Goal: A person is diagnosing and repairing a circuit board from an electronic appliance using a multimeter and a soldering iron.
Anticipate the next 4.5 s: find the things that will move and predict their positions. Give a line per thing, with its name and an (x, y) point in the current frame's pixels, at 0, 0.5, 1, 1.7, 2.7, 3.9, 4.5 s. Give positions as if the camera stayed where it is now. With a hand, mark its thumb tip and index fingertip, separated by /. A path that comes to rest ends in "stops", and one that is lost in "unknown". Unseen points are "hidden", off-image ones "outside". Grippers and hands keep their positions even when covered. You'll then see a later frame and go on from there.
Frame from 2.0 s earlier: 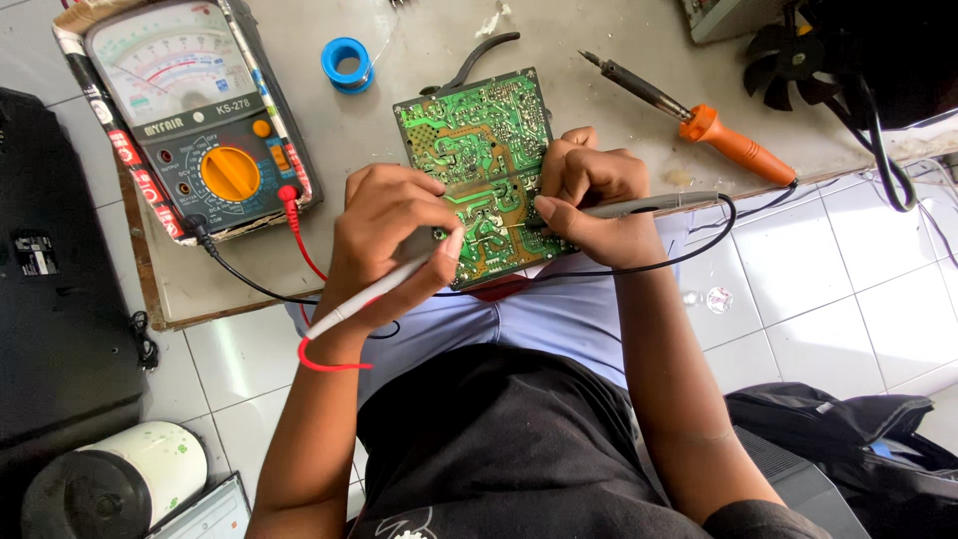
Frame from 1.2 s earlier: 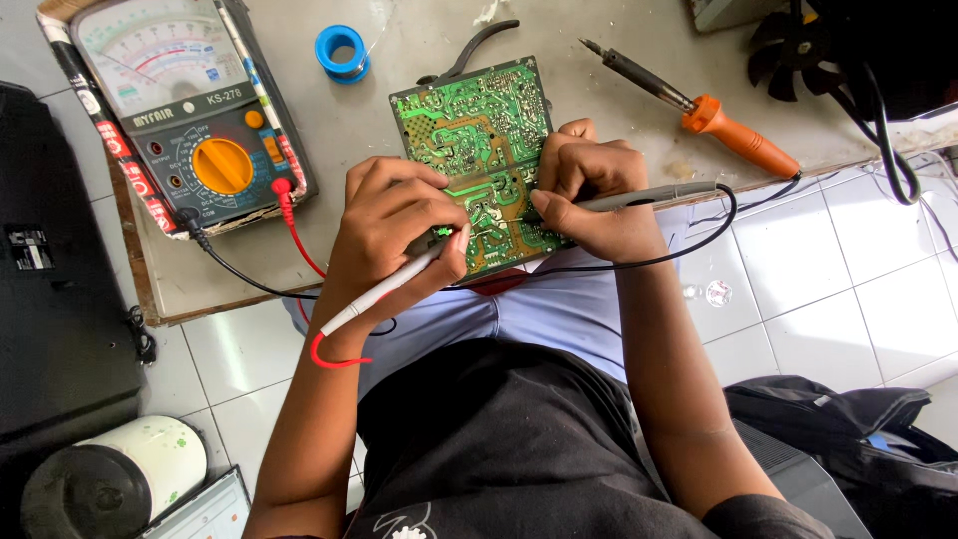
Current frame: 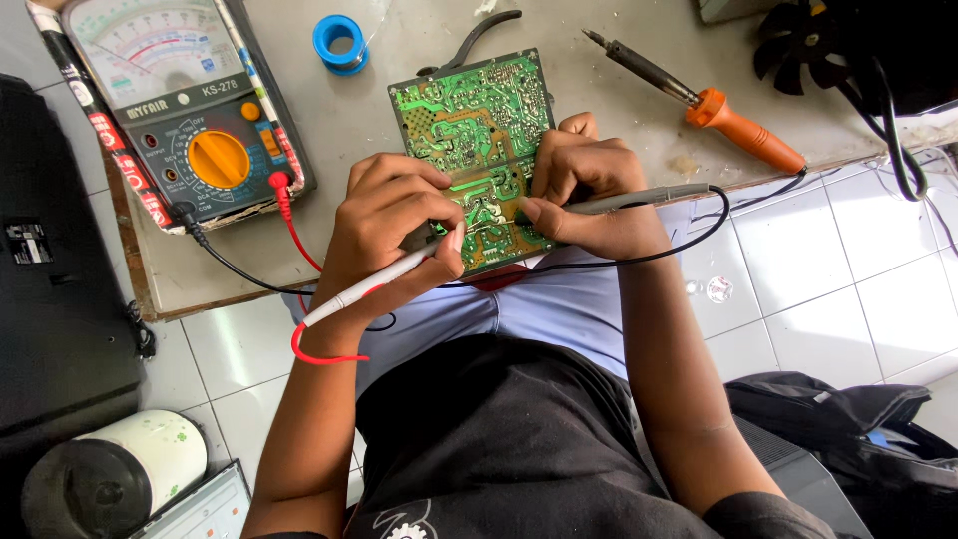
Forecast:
white multimeter probe with red lead: (377, 279) (376, 276) (375, 276) (383, 283) (402, 283) (383, 284) (382, 285)
left hand: (464, 231)/(459, 232) (466, 230)/(457, 231) (464, 230)/(456, 234) (475, 237)/(469, 241) (491, 246)/(488, 253) (473, 239)/(468, 245) (475, 242)/(466, 246)

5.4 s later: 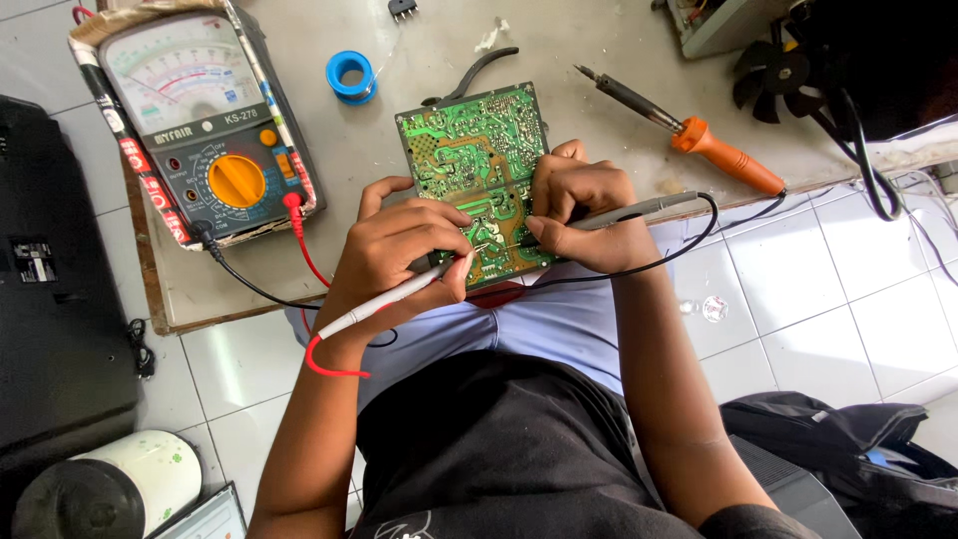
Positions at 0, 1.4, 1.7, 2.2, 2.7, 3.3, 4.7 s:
white multimeter probe with red lead: (389, 298) (371, 317) stops
gray multimeter probe with black lead: (617, 216) (579, 226) (579, 224) (597, 217) (596, 214) (598, 214) (582, 221)
left hand: (473, 258)/(468, 261) (447, 265)/(444, 271) (447, 266)/(444, 269) (445, 265)/(443, 271) (447, 261)/(444, 267) stops
right hand: (519, 222)/(566, 235) (490, 235)/(522, 237) (490, 228)/(519, 233) (510, 210)/(548, 224) (511, 201)/(549, 217) (512, 205)/(552, 218) (495, 214)/(529, 221)

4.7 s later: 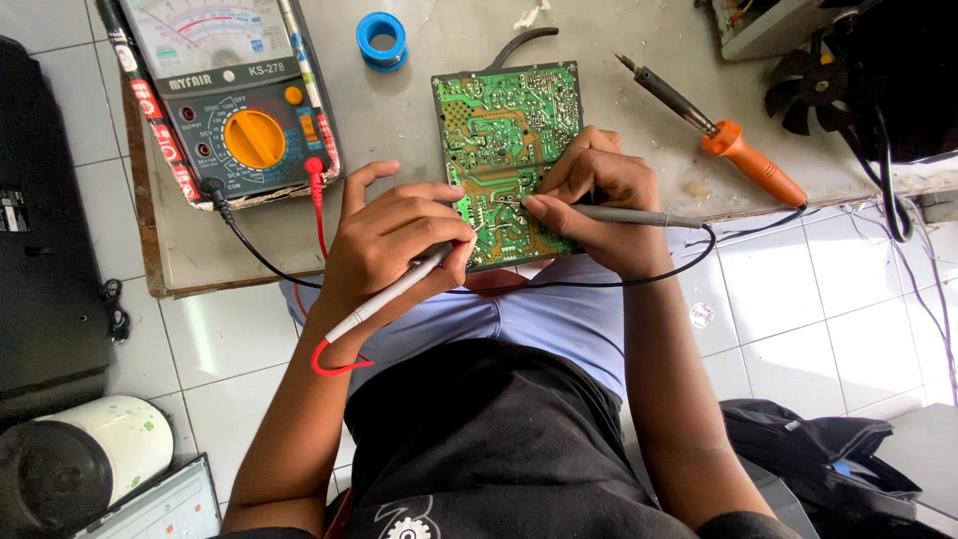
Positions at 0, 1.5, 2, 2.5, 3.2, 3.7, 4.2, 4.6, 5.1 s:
green circuit board: (510, 165) (511, 162) (510, 163) (502, 140) stops
white multimeter probe with red lead: (391, 292) (381, 282) (378, 286) (392, 268) stops
gray multimeter probe with black lead: (614, 214) (626, 209) (603, 202) (559, 169) (549, 200) stops
left hand: (471, 241)/(468, 244) (452, 229)/(450, 223) (463, 231)/(450, 227) (452, 206)/(449, 201) (434, 202)/(420, 147) (435, 198)/(423, 157) (436, 197)/(428, 166) (438, 201)/(436, 188) (433, 198)/(433, 188)
right hand: (524, 199)/(557, 209) (543, 185)/(578, 199) (570, 185)/(535, 175) (514, 130)/(507, 113) (489, 176)/(497, 168) (498, 171)/(506, 168) (498, 171)/(501, 168) (493, 174)/(501, 172) (489, 175)/(500, 172)

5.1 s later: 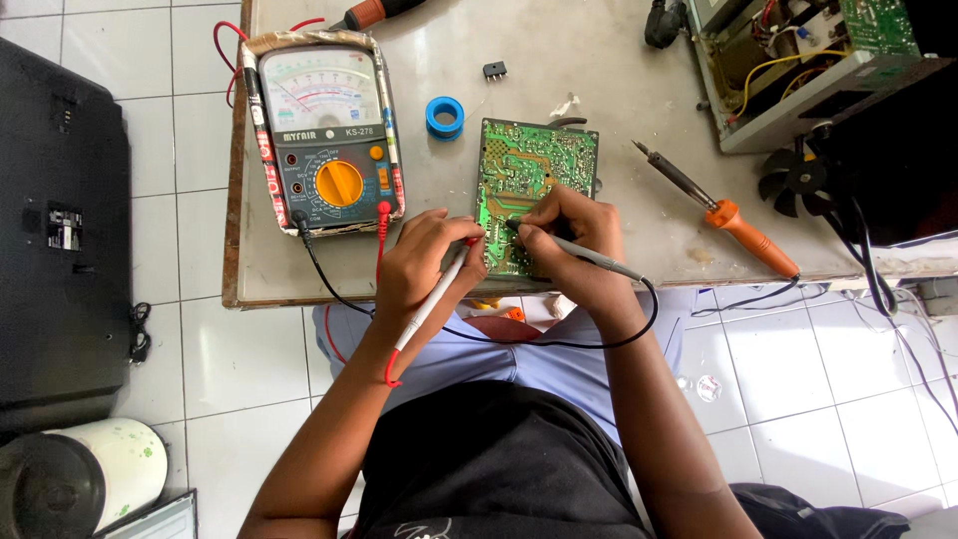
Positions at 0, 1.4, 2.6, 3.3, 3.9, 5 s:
white multimeter probe with red lead: (434, 295) (434, 281) (419, 308) (414, 323) (415, 339) (406, 330)
left hand: (478, 242)/(481, 233) (476, 228)/(461, 201) (473, 254)/(467, 234) (471, 262)/(470, 252) (471, 283)/(465, 280) (466, 278)/(451, 278)

